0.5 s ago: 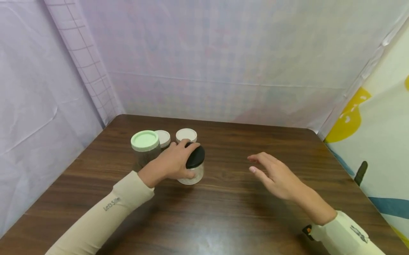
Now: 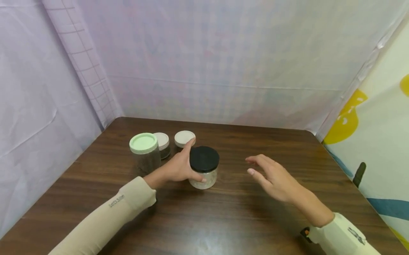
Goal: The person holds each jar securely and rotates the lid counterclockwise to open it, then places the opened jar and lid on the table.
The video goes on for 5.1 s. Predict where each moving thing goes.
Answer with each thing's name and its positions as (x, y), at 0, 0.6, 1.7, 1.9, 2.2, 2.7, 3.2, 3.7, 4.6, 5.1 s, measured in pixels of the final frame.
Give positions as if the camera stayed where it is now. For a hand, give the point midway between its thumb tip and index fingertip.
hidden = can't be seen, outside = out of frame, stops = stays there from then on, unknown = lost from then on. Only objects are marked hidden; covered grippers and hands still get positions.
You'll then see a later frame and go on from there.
clear jar of white flakes: (204, 176) (207, 176) (239, 159) (239, 161) (238, 161) (239, 163) (238, 169) (239, 170) (236, 164) (237, 170)
black jar lid: (204, 159) (207, 159) (241, 141) (241, 140) (241, 139) (240, 143) (240, 149) (241, 150) (238, 144) (239, 152)
left hand: (199, 157) (207, 166) (241, 147) (243, 148) (244, 149) (243, 152) (242, 157) (243, 158) (238, 153) (239, 160)
right hand: (246, 164) (242, 163) (228, 136) (230, 136) (231, 135) (229, 139) (228, 146) (227, 149) (231, 138) (230, 152)

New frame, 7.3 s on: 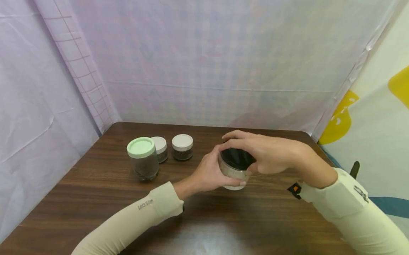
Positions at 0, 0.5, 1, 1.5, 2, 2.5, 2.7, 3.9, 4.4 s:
right hand: (229, 159) (234, 135) (229, 148) (232, 161) (231, 160) (233, 141) (230, 148) (229, 137) (229, 147)

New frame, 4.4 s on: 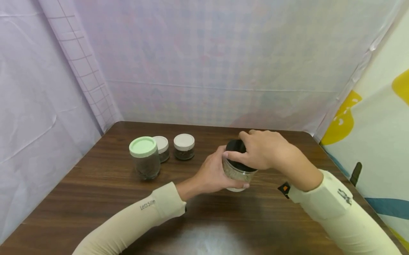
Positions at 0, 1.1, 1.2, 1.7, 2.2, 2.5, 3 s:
black jar lid: (238, 152) (241, 153) (242, 157) (239, 152) (241, 159) (242, 158) (257, 126)
right hand: (231, 147) (226, 146) (229, 136) (232, 148) (235, 162) (237, 162) (247, 127)

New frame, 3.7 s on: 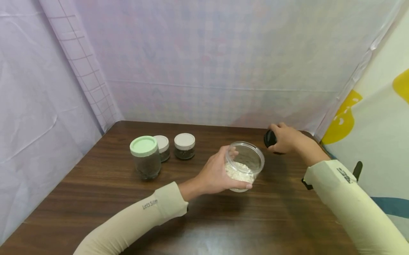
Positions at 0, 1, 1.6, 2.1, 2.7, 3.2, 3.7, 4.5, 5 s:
clear jar of white flakes: (243, 167) (240, 166) (240, 165) (242, 164) (245, 146) (244, 143) (244, 146) stops
black jar lid: (272, 140) (274, 160) (277, 162) stops
left hand: (242, 164) (239, 163) (239, 162) (240, 160) (243, 142) (240, 140) (240, 143) (238, 145) (237, 147)
right hand: (265, 138) (266, 155) (267, 158) (266, 152) (264, 136) (265, 137) (264, 140) stops

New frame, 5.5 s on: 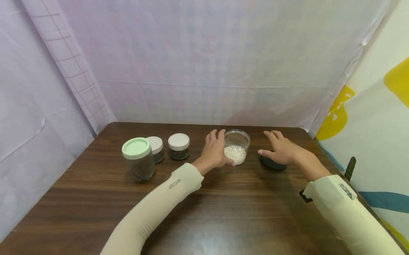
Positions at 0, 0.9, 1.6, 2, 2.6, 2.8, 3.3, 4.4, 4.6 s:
small jar with dark contents: (180, 153) (180, 153) (181, 152) (184, 152) (195, 143) (203, 143) (223, 154) (229, 163) (228, 163)
white jar lid: (179, 141) (179, 141) (181, 140) (183, 140) (195, 130) (203, 130) (225, 142) (235, 156) (235, 156)
left hand: (228, 144) (183, 137) (176, 141) (179, 142) (194, 133) (202, 134) (224, 147) (240, 162) (240, 163)
right hand: (259, 141) (259, 142) (260, 143) (259, 142) (255, 142) (252, 139) (238, 133) (227, 153) (226, 153)

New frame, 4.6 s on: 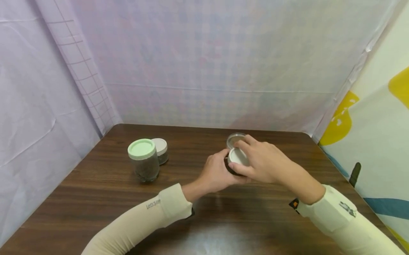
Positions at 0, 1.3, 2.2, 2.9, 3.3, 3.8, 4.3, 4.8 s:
right hand: (230, 155) (229, 160) (233, 160) (233, 154) (232, 158) (235, 165) (231, 149) (231, 155)

